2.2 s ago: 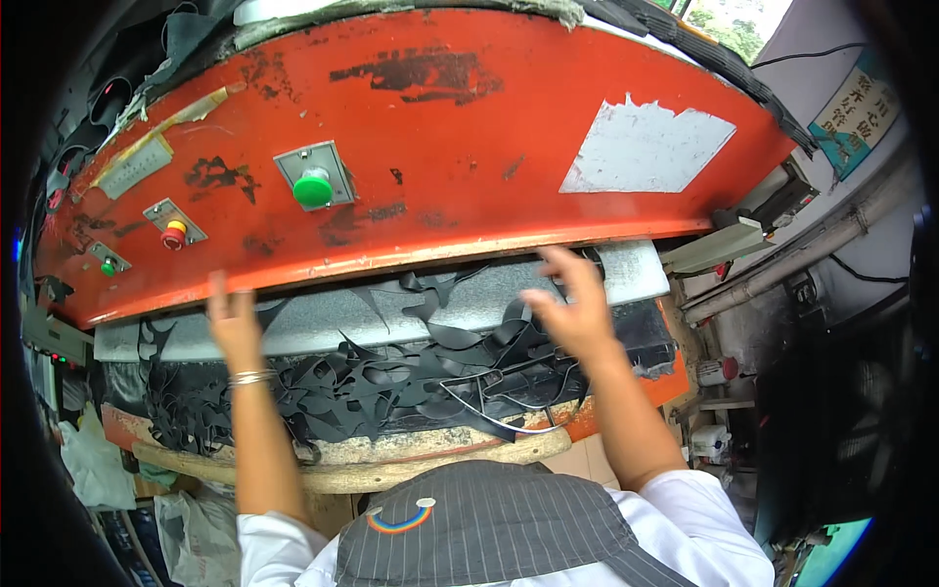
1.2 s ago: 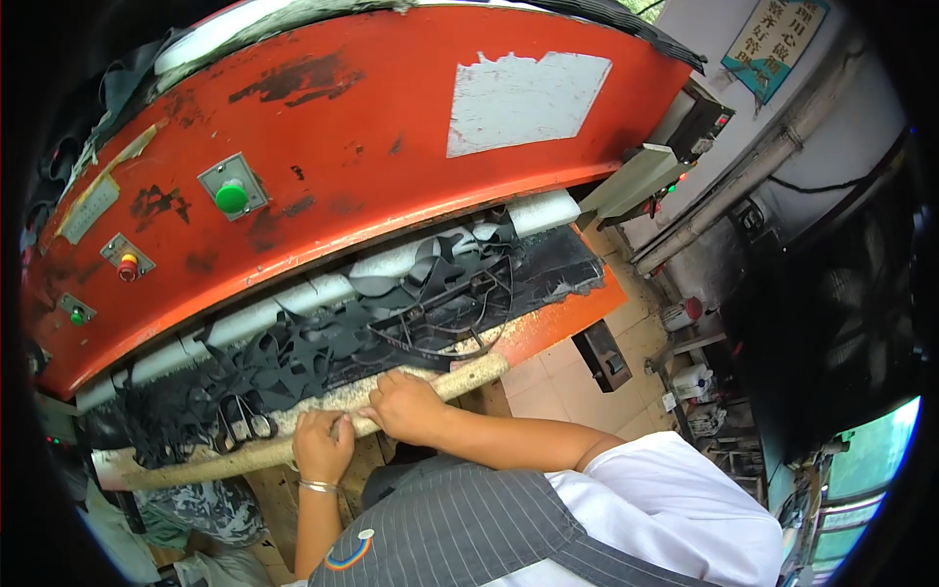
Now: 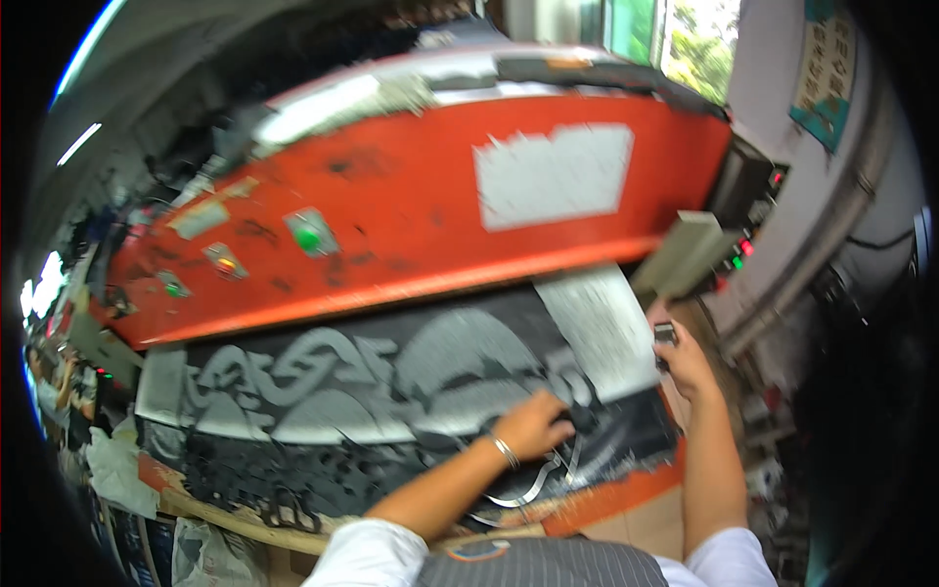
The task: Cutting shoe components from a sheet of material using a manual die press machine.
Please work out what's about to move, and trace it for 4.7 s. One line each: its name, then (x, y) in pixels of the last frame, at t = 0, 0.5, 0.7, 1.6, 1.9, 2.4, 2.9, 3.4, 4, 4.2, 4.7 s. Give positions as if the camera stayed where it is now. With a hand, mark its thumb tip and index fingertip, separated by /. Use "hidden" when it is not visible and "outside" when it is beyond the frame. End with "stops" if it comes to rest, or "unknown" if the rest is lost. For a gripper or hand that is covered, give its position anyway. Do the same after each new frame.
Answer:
small oval steel cutting die: (665, 336) (345, 82) (308, 70) (553, 349) (560, 353) (547, 345) hidden hidden hidden hidden (439, 485)
white sliding cutting board: (403, 367) (403, 367) (403, 367) (403, 367) (403, 367) (329, 388) (280, 406) stops
left hand: (568, 426)/(560, 405) (282, 180)/(276, 153) (300, 132)/(290, 110) unknown
right hand: (653, 341)/(658, 319) (341, 98)/(349, 69) (307, 82)/(315, 67) (552, 369)/(560, 338) (560, 380)/(565, 344) (564, 356)/(583, 320) (274, 306)/(288, 290) (409, 414)/(423, 410) (537, 337)/(564, 334) (597, 323)/(600, 329) (461, 522)/(464, 488)

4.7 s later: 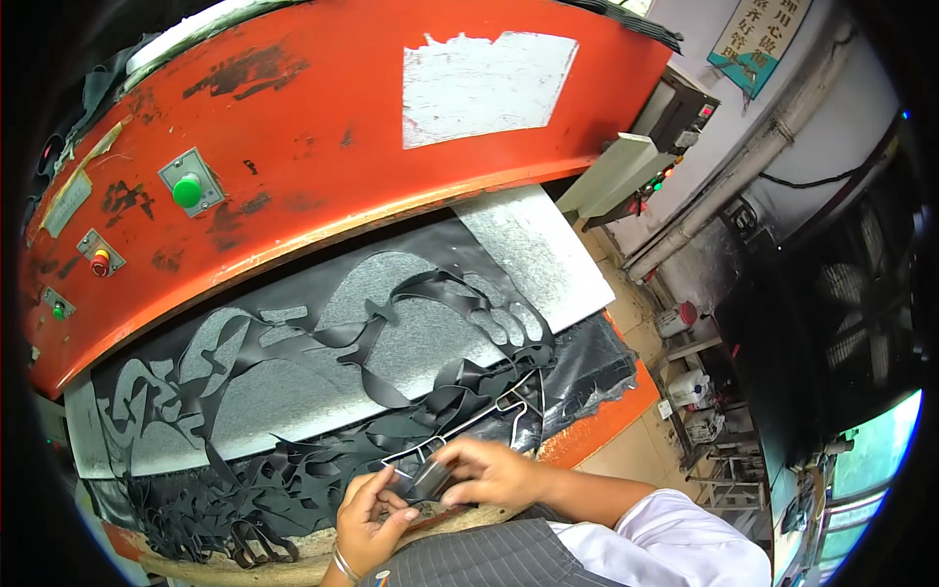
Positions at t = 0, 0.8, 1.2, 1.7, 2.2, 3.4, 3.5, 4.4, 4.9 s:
small oval steel cutting die: (425, 477) (468, 261) (461, 260) hidden hidden (387, 389) (361, 443) (323, 467) (307, 477)
small black leather cutouts: (403, 484) (385, 525) (342, 514) (63, 364) (358, 554) (325, 506) (322, 521) hidden hidden
left hand: (412, 510)/(399, 484) (374, 522)/(372, 514) (332, 500)/(327, 497) (52, 361)/(56, 367) (360, 546)/(350, 545) (342, 512)/(323, 495) (334, 527)/(309, 507) unknown
right hand: (449, 495)/(434, 456) (470, 275)/(479, 239) (470, 280)/(475, 247) (190, 275)/(204, 234) (339, 415)/(346, 389) (383, 428)/(373, 415) (358, 484)/(346, 474) (287, 575)/(265, 566) (320, 493)/(300, 465)

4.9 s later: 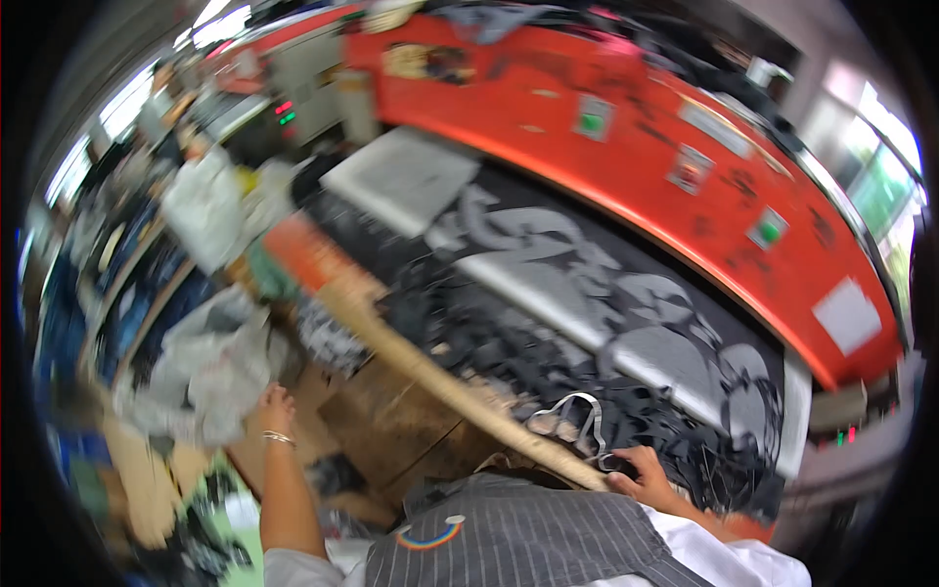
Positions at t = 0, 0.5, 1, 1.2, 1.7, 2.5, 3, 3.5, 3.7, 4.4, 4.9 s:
large curved steel cutting die: hidden hidden hidden hidden hidden hidden (705, 471) (699, 487) (701, 492) (546, 219) (521, 229)
black leather sheet: (609, 286) (641, 305) (629, 300) (637, 305) (638, 317) (638, 304) (619, 303) stops
left hand: (285, 388)/(286, 384) (446, 184)/(437, 181) (471, 159)/(444, 160) (459, 162)/(438, 168) (433, 195)/(411, 199) (574, 304)/(572, 291) (551, 319)/(560, 289) (460, 340)/(467, 312) (457, 257)/(454, 235) (362, 269)/(384, 251) (460, 215)/(462, 206)
right hand: (617, 482)/(622, 457) (763, 377)/(777, 380) (785, 397)/(785, 400) (785, 410)/(785, 406) (776, 461)/(782, 453) (685, 389)/(694, 387) (719, 484)/(730, 480) (699, 515)/(723, 496) (708, 525)/(722, 520) (511, 242)/(529, 211) (480, 244)/(488, 215)

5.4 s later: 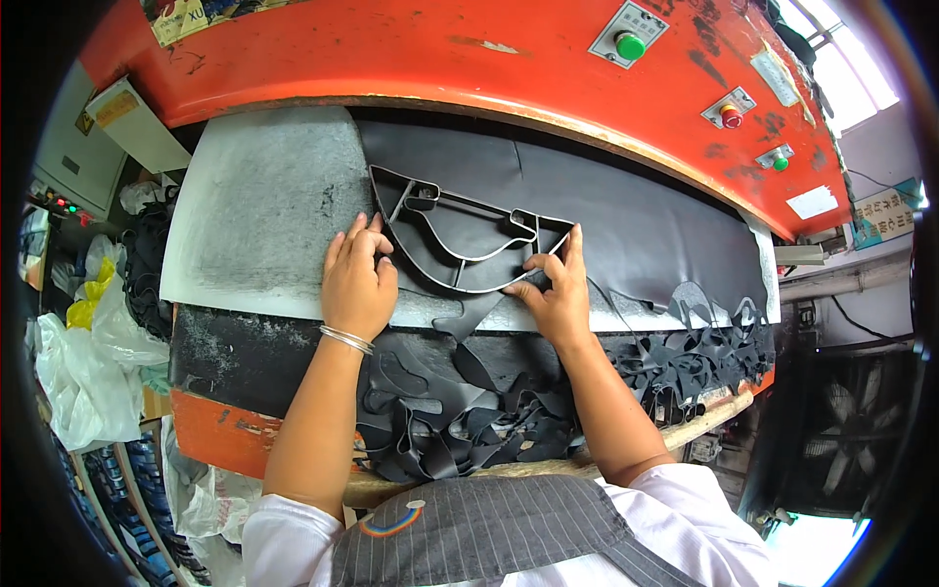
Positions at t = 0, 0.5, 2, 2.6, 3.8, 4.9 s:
large curved steel cutting die: (467, 232) (468, 236) hidden hidden (483, 371) (537, 344)
left hand: (381, 258)/(381, 249) (376, 257)/(376, 251) (639, 208)/(627, 216) (531, 368)/(513, 377) (462, 444)/(448, 416) (424, 372)/(415, 360)
right hand: (508, 287)/(529, 260) (511, 289)/(532, 265) (778, 217)/(775, 220) (654, 338)/(658, 309) (415, 379)/(414, 369) (586, 326)/(585, 317)

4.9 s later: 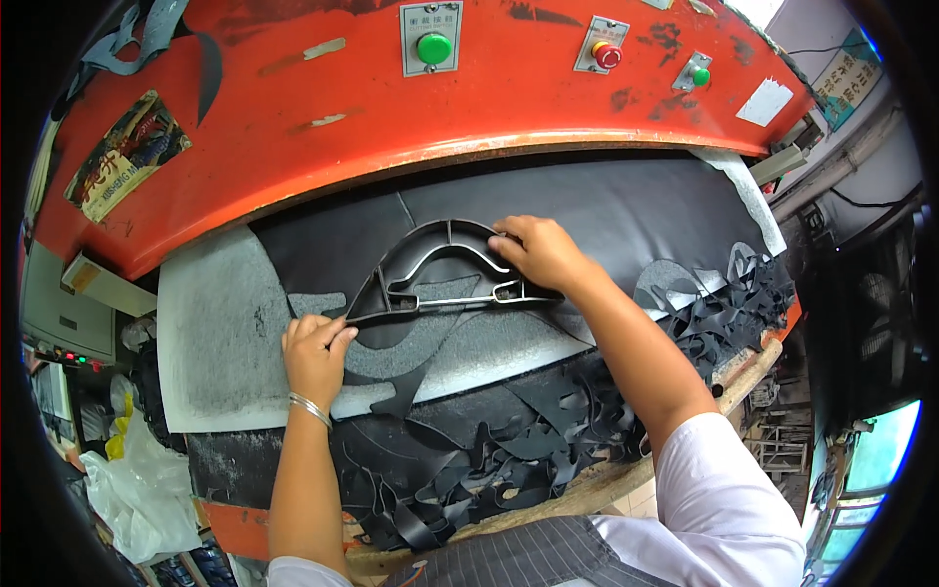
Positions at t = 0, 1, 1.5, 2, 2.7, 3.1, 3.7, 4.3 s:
large curved steel cutting die: (448, 274) (380, 447) (436, 293) (426, 295) (445, 309) (447, 304) (439, 298) (453, 306)
left hand: (352, 332)/(343, 323) (384, 416)/(339, 368) (276, 450)/(240, 417) (351, 358)/(339, 334) (342, 351)/(338, 338) stops
right hand: (495, 243)/(498, 232) (447, 478)/(415, 416) (498, 321)/(497, 276) (494, 322)/(489, 255) (533, 324)/(527, 256) stops

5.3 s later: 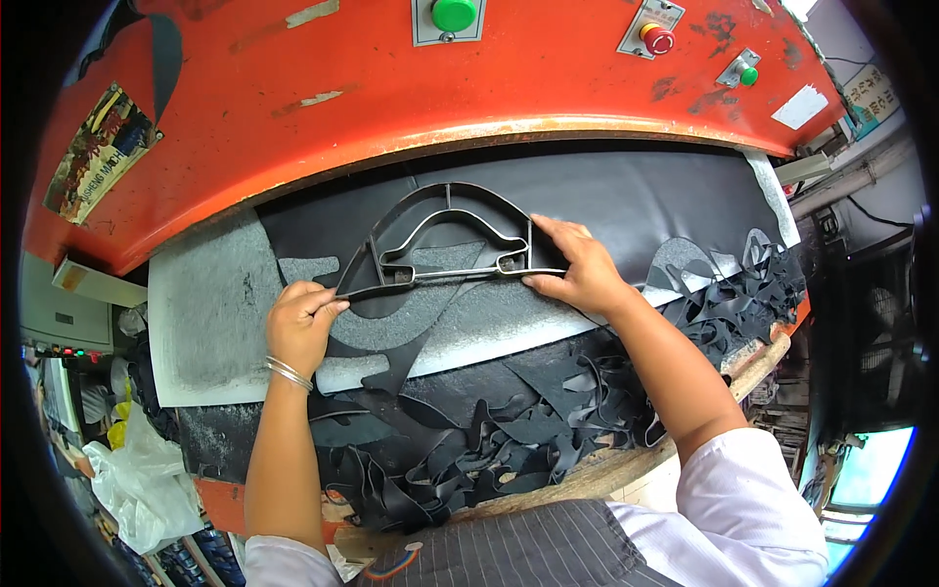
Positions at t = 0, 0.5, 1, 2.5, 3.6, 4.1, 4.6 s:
large curved steel cutting die: (448, 242) (434, 222) (472, 181) (472, 181) (579, 250) (595, 230) (533, 153)
white sliding cutting board: (469, 271) (482, 268) (482, 222) stops
left hand: (341, 305)/(333, 294) (338, 299)/(329, 287) (532, 398)/(526, 365) (410, 498)/(387, 478) (680, 545)/(680, 509) (494, 586)/(508, 564) (630, 430)/(622, 418)
right hand: (534, 283)/(536, 215) (531, 274)/(535, 209) (858, 254)/(851, 225) (474, 491)/(481, 456) (634, 555)/(658, 534) (702, 495)/(711, 474) (645, 404)/(646, 387)

